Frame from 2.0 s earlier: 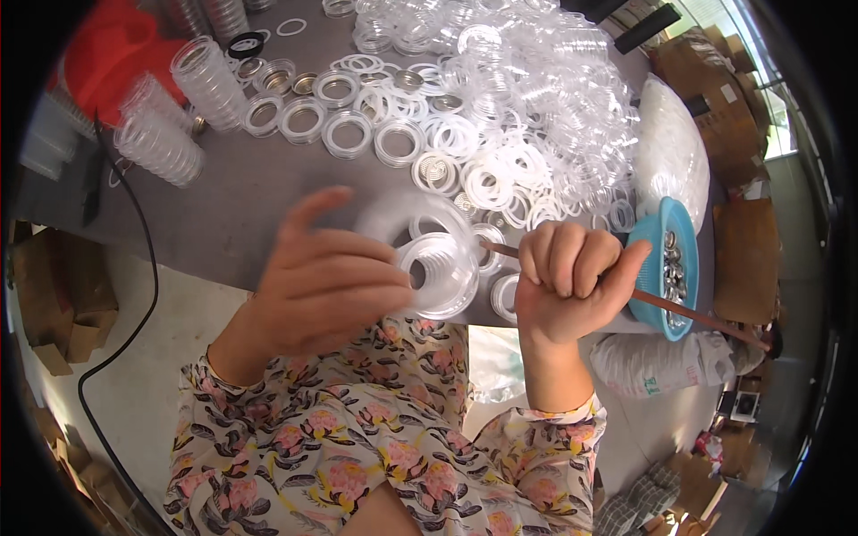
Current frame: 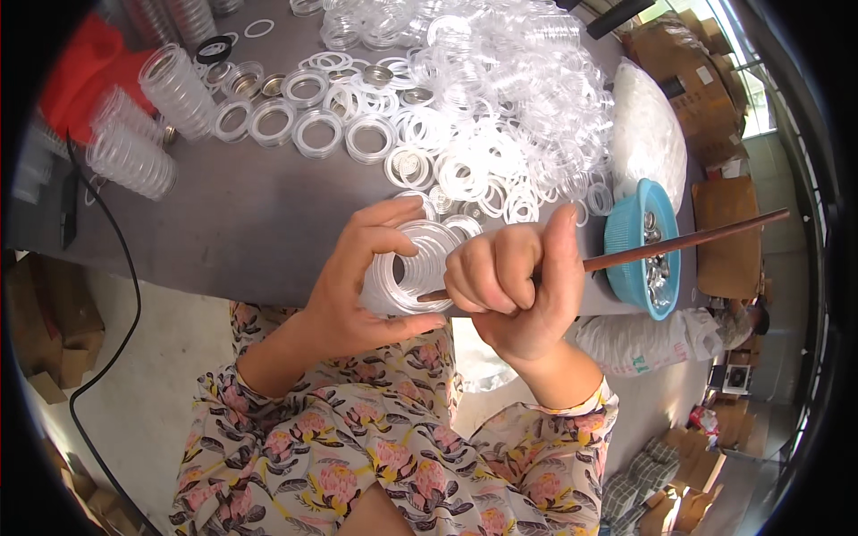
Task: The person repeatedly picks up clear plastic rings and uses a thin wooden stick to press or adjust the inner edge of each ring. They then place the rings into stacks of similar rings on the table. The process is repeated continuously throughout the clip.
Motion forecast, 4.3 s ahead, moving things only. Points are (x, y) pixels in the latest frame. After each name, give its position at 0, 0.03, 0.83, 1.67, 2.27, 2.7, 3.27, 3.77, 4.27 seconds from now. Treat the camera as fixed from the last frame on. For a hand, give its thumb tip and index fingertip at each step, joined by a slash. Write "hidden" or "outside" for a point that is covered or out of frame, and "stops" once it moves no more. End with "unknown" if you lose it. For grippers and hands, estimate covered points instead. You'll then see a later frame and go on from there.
thin wooden stick: (603, 260) (602, 261) (602, 247) (601, 189) (630, 191) (636, 261) (504, 289) (349, 207) (379, 216)
tall stack of clear rings: (416, 269) (417, 269) (415, 269) (412, 273) (419, 269) (416, 269) (331, 252) (236, 223) (298, 216)
left hand: (436, 318)/(412, 255) (438, 318)/(412, 248) (434, 321)/(389, 292) (438, 323)/(382, 191) (438, 323)/(385, 197) (441, 317)/(411, 214) (317, 300)/(276, 218) (224, 235)/(191, 189) (326, 258)/(280, 188)
right hand: (576, 196)/(527, 298) (577, 195)/(528, 299) (565, 192)/(529, 293) (484, 142)/(460, 269) (489, 124)/(484, 238) (584, 195)/(545, 280) (449, 257)/(442, 241) (321, 232)/(316, 234) (332, 251)/(332, 214)

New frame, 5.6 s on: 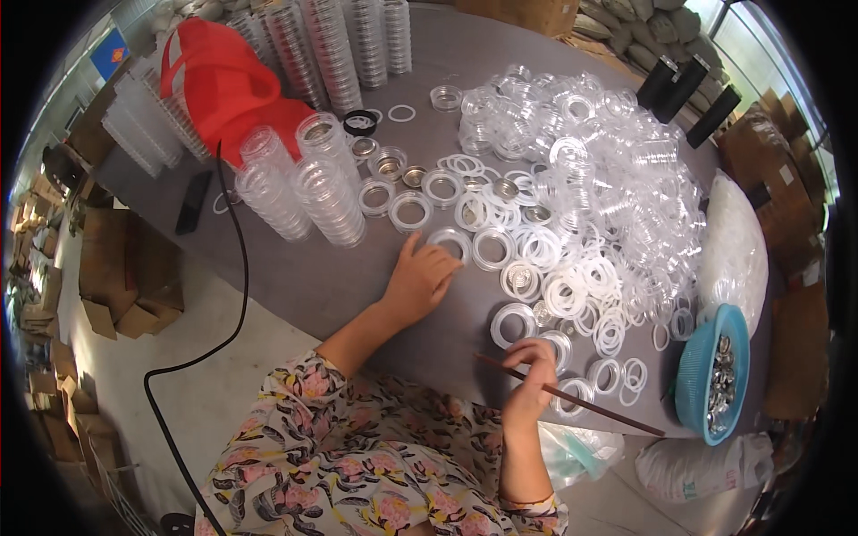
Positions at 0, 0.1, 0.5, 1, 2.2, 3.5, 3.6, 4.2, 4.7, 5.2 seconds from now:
thin wooden stick: (570, 398) (583, 407) (572, 376) (552, 362) (577, 389) (570, 358) (566, 359) (551, 355) (572, 368) (552, 322)
clear plastic ring: (449, 247) (448, 276) (450, 357) (458, 356) (454, 350) hidden hidden hidden hidden hidden
clear plastic ring: (410, 210) (410, 210) (410, 210) (410, 210) (408, 218) (453, 353) stops
left hand: (446, 279)/(458, 266) (443, 307)/(454, 298) (448, 382)/(452, 340) (455, 386)/(453, 339) (422, 247)/(428, 230) (461, 390)/(446, 366) (462, 390)/(442, 370) (462, 391)/(454, 353) (464, 391)/(457, 323) (463, 385)/(458, 326)
right hand: (534, 353)/(510, 364) (561, 357)/(524, 366) (557, 346)/(521, 383) (522, 336)/(492, 378) (580, 356)/(533, 388) (549, 328)/(514, 375) (540, 332)/(508, 378) (524, 328)/(496, 378) (530, 327)/(504, 367) (500, 314)/(480, 366)

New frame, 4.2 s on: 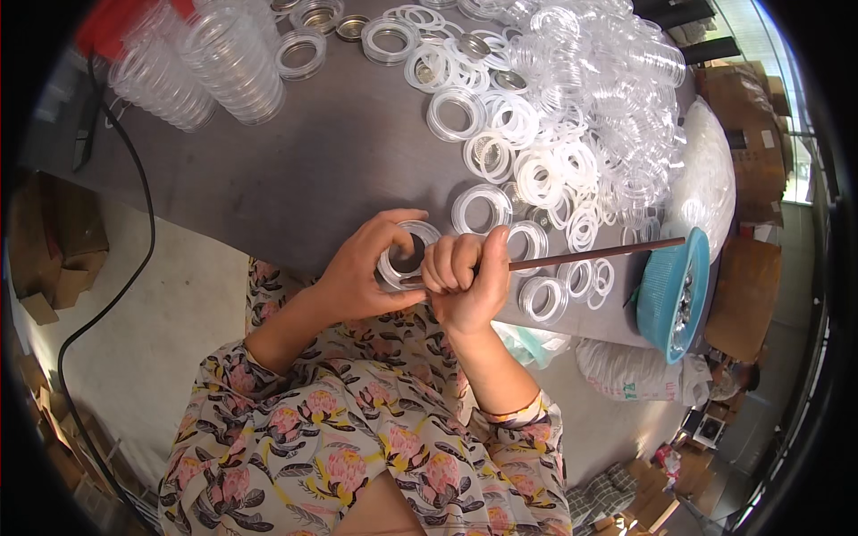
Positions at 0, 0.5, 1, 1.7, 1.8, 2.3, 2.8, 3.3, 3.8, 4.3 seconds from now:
thin wooden stick: (543, 261) (574, 285) (549, 221) (552, 257) (551, 251) (574, 248) (554, 193) (561, 268) (586, 309) (594, 311)
clear plastic ring: (409, 255) (412, 254) (408, 251) (406, 253) (406, 253) (407, 254) (405, 251) (412, 222) (418, 223) hidden
clear plastic ring: (299, 55) (299, 55) (299, 55) (299, 55) (299, 55) (299, 55) (299, 55) (299, 55) (320, 72) (422, 225)
left hand: (421, 296)/(410, 249) (423, 296)/(412, 209) (421, 287)/(412, 213) (414, 289)/(388, 269) (413, 289)/(392, 265) (419, 293)/(401, 205) (420, 290)/(398, 196) (412, 250)/(409, 164) (335, 99)/(356, 67) (396, 263)/(424, 229)
right hand: (510, 224)/(470, 286) (524, 226)/(482, 273) (480, 204)/(451, 271) (509, 221)/(468, 284) (502, 213)/(464, 277) (486, 194)/(460, 254) (466, 164)/(439, 225) (513, 203)/(453, 252) (572, 257)/(511, 292) (591, 257)/(522, 293)

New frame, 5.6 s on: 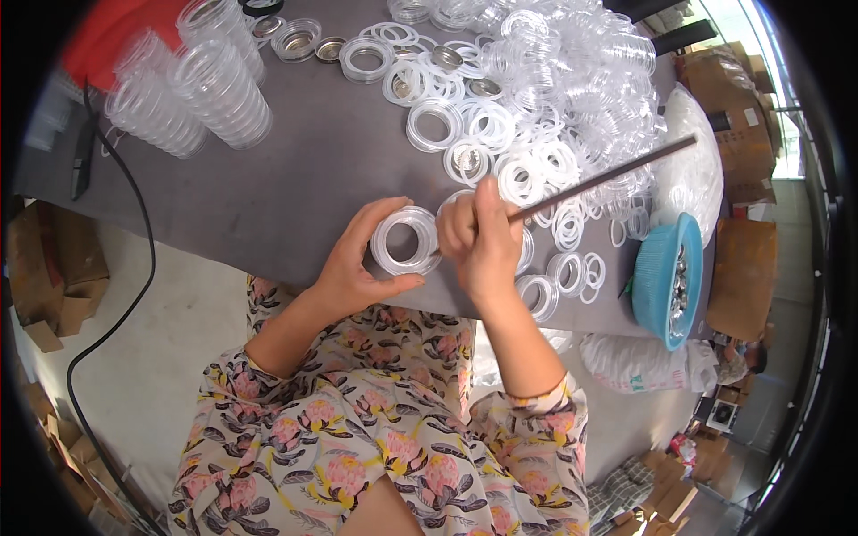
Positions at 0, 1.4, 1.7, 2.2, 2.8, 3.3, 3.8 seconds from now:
thin wooden stick: (563, 196) (566, 252) (589, 201) (565, 155) (589, 278) (620, 304) (586, 261)
clear plastic ring: (433, 126) (416, 248) (418, 244) (419, 250) (425, 241) hidden hidden
clear plastic ring: (366, 59) (366, 59) (366, 59) (366, 59) (368, 58) (436, 223) (427, 248)
left hand: (417, 283)/(403, 204) (423, 288)/(422, 199) (428, 289)/(414, 197) (427, 291)/(413, 203) (382, 122)/(379, 75) (387, 250)/(409, 244) (435, 294)/(430, 196)
right hand: (492, 174)/(475, 246) (510, 208)/(466, 275) (514, 167)/(484, 237) (464, 138)/(445, 219) (576, 231)/(519, 287) (633, 262)/(569, 299) (556, 215)/(512, 287)

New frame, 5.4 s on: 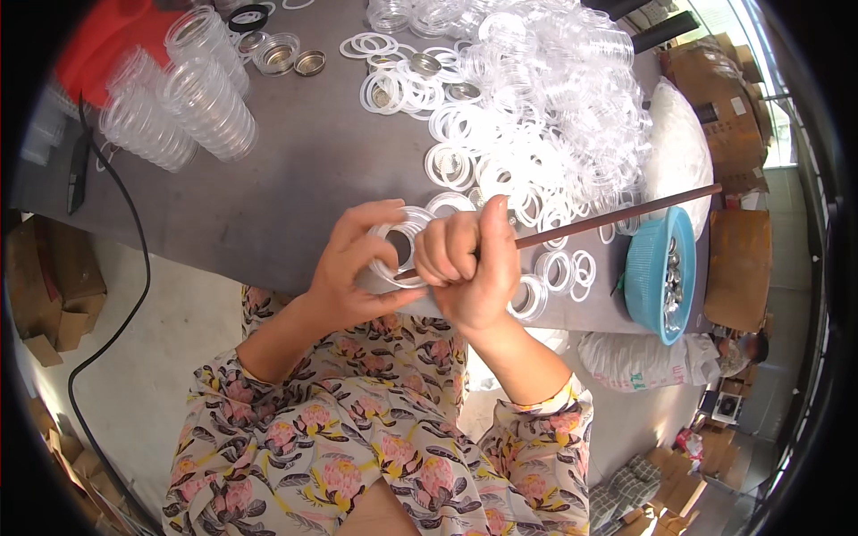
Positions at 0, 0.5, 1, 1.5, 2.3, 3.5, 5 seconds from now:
thin wooden stick: (558, 232) (603, 239) (589, 172) (597, 223) (509, 282) (437, 235) (462, 268)
short stack of clear rings: hidden hidden hidden hidden (345, 233) (318, 208) (152, 43)
left hand: (414, 291)/(399, 245) (432, 290)/(404, 212) (435, 291)/(394, 203) (439, 288)/(392, 199) (352, 276)/(312, 200) (335, 249)/(275, 181) (487, 110)/(499, 74)
right hand: (510, 193)/(476, 273) (540, 182)/(507, 261) (495, 138)/(476, 226) (473, 152)/(454, 235) (416, 259)/(404, 242) (393, 259)/(389, 231) (415, 272)/(379, 262)

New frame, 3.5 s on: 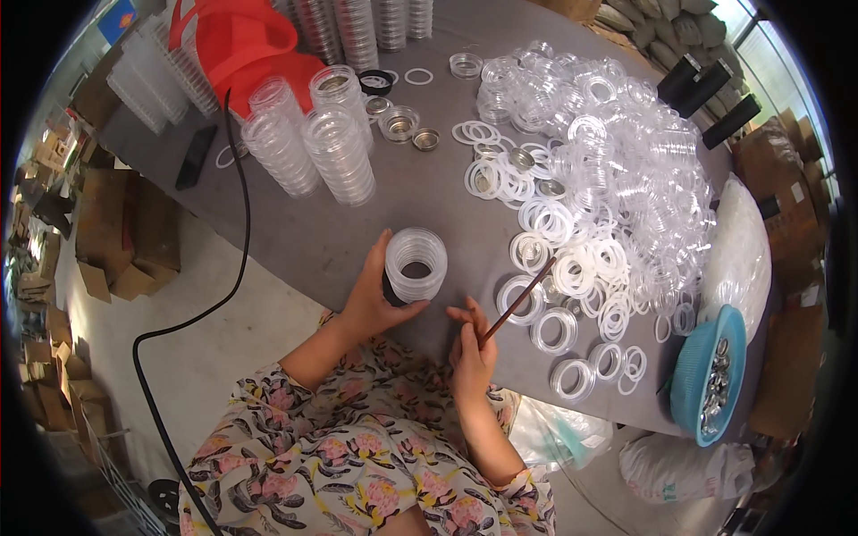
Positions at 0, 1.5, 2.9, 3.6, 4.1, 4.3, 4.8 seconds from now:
thin wooden stick: (509, 311) (525, 343) (467, 270) (490, 270) (493, 299) (623, 421) (613, 429)
short stack of clear rings: (414, 265) (295, 85) stops
small bunch of clear rings: hidden hidden (458, 297) (468, 286) (465, 273) stops
clear plastic ring: hidden hidden (437, 267) (424, 257) stops
clear plastic ring: (554, 330) (554, 330) (554, 330) (554, 330) (554, 330) (554, 330) (501, 360)
left hand: (420, 304)/(384, 233) (568, 207)/(581, 175) (429, 300)/(442, 278) (447, 311)/(468, 299) (448, 300)/(470, 288) (484, 337)/(510, 323) (482, 382)/(498, 373)
right hand: (468, 324)/(469, 300) (484, 338)/(455, 323) (458, 317)/(500, 288) (461, 325)/(499, 295) (481, 339)/(490, 348) (610, 393)/(573, 413) (626, 410)/(581, 427)

